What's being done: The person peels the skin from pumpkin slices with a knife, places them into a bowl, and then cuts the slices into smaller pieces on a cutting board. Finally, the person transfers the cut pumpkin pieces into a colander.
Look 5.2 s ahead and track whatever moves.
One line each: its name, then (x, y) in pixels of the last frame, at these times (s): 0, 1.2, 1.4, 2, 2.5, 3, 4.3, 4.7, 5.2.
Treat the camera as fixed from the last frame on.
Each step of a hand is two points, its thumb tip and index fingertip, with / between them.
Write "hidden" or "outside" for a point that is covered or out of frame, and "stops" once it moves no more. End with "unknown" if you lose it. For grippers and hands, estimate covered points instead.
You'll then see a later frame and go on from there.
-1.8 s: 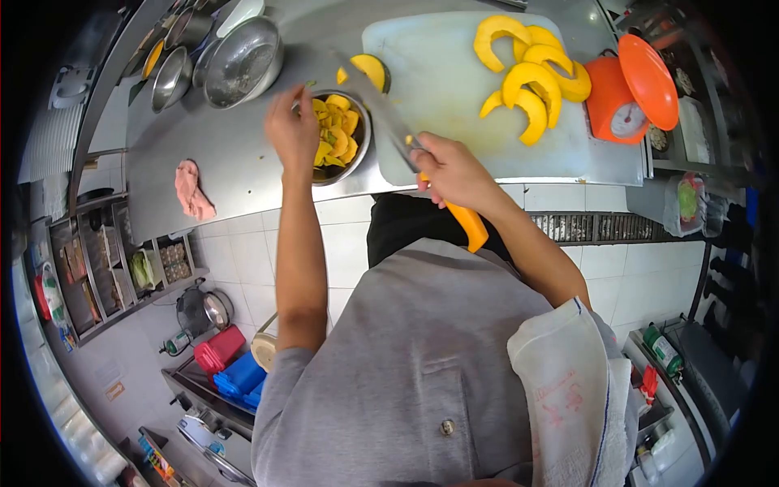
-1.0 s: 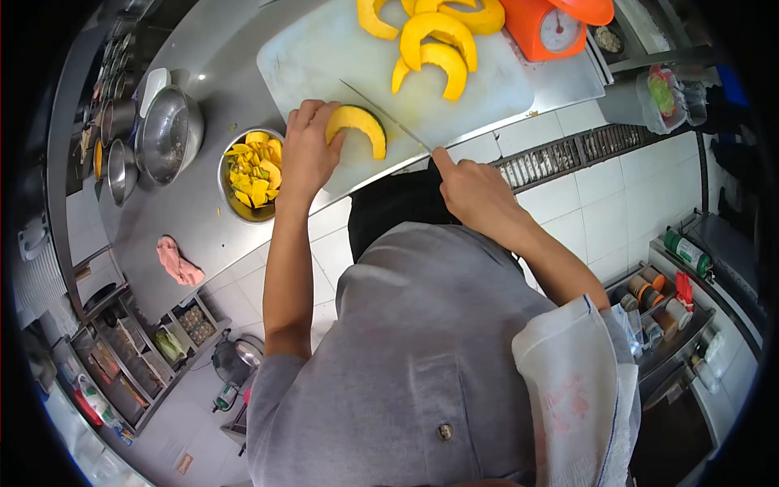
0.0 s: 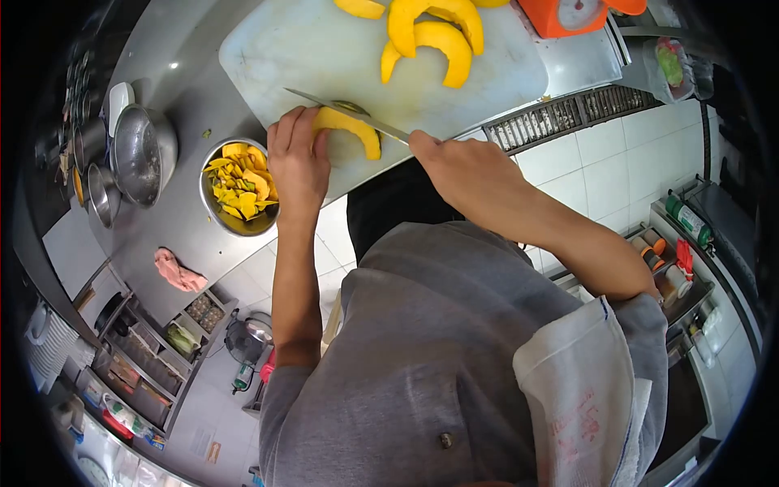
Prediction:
knife with orange handle: (387, 129) (383, 151) (374, 143) (378, 131) (378, 153) (367, 123) (380, 121) (378, 157) (364, 143)
curved pumpkin slice: (351, 123) (348, 135) (348, 134) (339, 136) stops
left hand: (323, 131)/(317, 108) (331, 143)/(324, 121) (330, 143)/(327, 119) (327, 153)/(317, 130) (336, 148)/(332, 127) (333, 146)/(329, 126) (327, 143)/(320, 120) (358, 156)/(344, 140) (356, 157)/(340, 136)
right hand: (444, 168)/(438, 155) (434, 201)/(433, 180) (420, 185)/(419, 173) (420, 170)/(414, 152) (420, 192)/(419, 179) (405, 160)/(395, 144) (421, 164)/(415, 150) (422, 202)/(426, 189) (402, 186)/(405, 173)

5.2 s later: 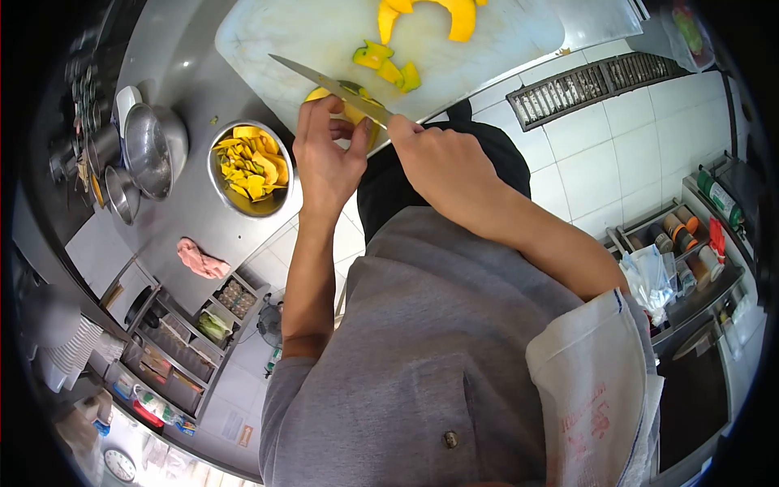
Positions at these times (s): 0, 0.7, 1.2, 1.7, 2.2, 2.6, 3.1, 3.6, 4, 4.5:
knife with orange handle: (368, 108) (375, 111) (380, 122) (363, 91) (379, 124) (369, 116) (372, 106) (372, 123) (374, 104) (357, 111)
curved pumpkin slice: (344, 102) (348, 114) (349, 117) (345, 108) (346, 127) stops
left hand: (362, 124)/(343, 103) (364, 140)/(340, 108) (364, 140)/(338, 103) (361, 141)/(340, 101) (358, 146)/(343, 109) (360, 144)/(345, 109) (352, 158)/(348, 123) (356, 148)/(344, 115) (348, 160)/(346, 124) (355, 148)/(343, 114)
right hand: (414, 151)/(416, 137) (429, 149)/(426, 134) (432, 167)/(435, 149) (399, 122)/(394, 107) (432, 164)/(430, 150) (420, 161)/(413, 143) (420, 147)/(414, 130) (415, 163)/(420, 149) (416, 142)/(408, 123) (410, 139)/(401, 123)

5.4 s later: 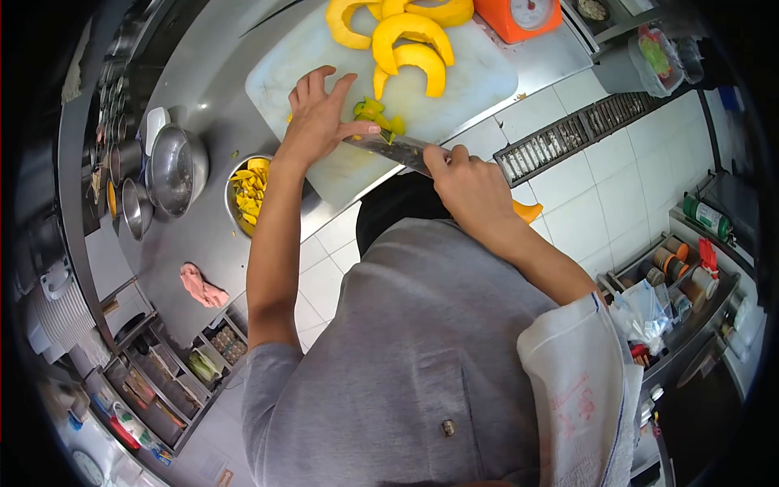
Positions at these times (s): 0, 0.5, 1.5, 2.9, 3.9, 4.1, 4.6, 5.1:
knife with orange handle: (408, 153) (419, 160) (396, 152) (358, 163) (470, 226) (465, 213) (394, 181) (435, 192)
small steel bowl of pumpkin peels: (250, 194) (250, 194) (250, 194) (245, 195) (222, 209) stops
left hand: (375, 132)/(356, 75) (373, 125)/(349, 79) (381, 111)/(355, 93) (279, 207)/(265, 196) unknown
right hand: (447, 171)/(447, 159) (462, 181)/(462, 168) (430, 174)/(434, 186) (422, 154)/(435, 159) (432, 165)/(440, 161) (435, 162)/(442, 158) (447, 152)/(447, 145) (447, 161)/(448, 152)

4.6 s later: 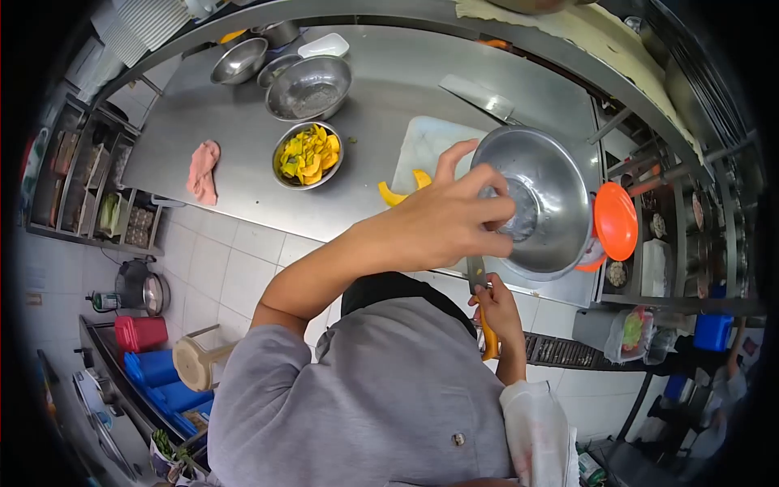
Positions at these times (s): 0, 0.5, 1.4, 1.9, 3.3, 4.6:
knife with orange handle: (477, 275) (479, 275) (478, 275) (462, 249) (461, 192) (461, 192)
steel mixing bowl: (532, 202) (663, 169) hidden hidden hidden hidden
left hand: (478, 246)/(490, 247) (634, 196)/(666, 208) (404, 141)/(413, 109) (324, 175)/(311, 152) (726, 292)/(731, 288) unknown
right hand: (477, 286)/(478, 283) (474, 291)/(476, 287) (472, 294)/(471, 290) (453, 271)/(455, 268) (651, 393)/(653, 396) unknown

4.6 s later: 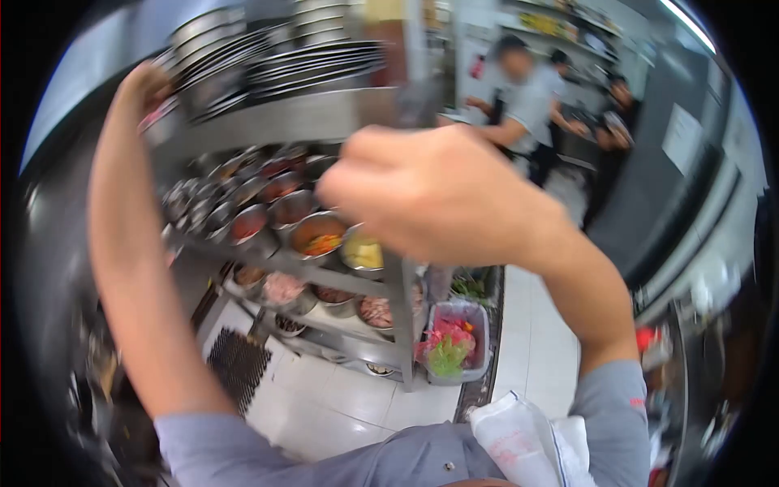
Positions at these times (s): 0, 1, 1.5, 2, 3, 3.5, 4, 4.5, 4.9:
left hand: (159, 89)/(156, 93) (176, 33)/(173, 33) (162, 21)/(162, 17) outside outside unknown
right hand: (369, 215)/(364, 194) (573, 307)/(571, 307) (579, 332)/(578, 334) (562, 347)/(561, 348) outside outside unknown

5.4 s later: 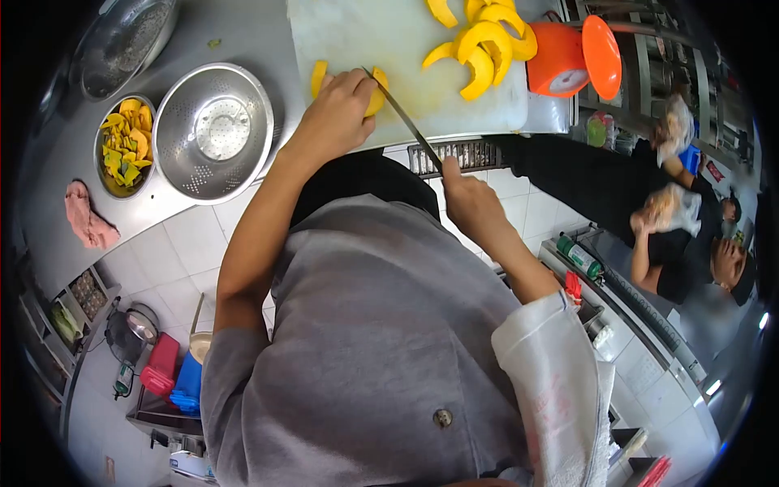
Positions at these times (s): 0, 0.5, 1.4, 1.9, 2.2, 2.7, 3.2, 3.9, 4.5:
knife with orange handle: (428, 151) (447, 170) (419, 153) (439, 167) (418, 150) (416, 152) (429, 150) (413, 151) (396, 143)
curved pumpkin slice: (372, 100) (370, 101) (362, 105) (364, 106) (357, 106) (364, 108) (365, 106) (362, 110) (358, 111)
left hand: (367, 120)/(375, 90) (364, 117)/(370, 93) (351, 120)/(360, 97) (357, 118)/(364, 94) (350, 121)/(358, 99) (363, 118)/(364, 96) (361, 117)/(359, 97) (357, 122)/(355, 102) (349, 128)/(350, 109)
right hand: (453, 188)/(452, 173) (470, 211)/(467, 192) (436, 188)/(435, 175) (461, 208)/(458, 187) (432, 183)/(429, 163) (434, 191)/(429, 173) (451, 188)/(446, 168) (440, 188)/(437, 168) (421, 177)/(417, 153)

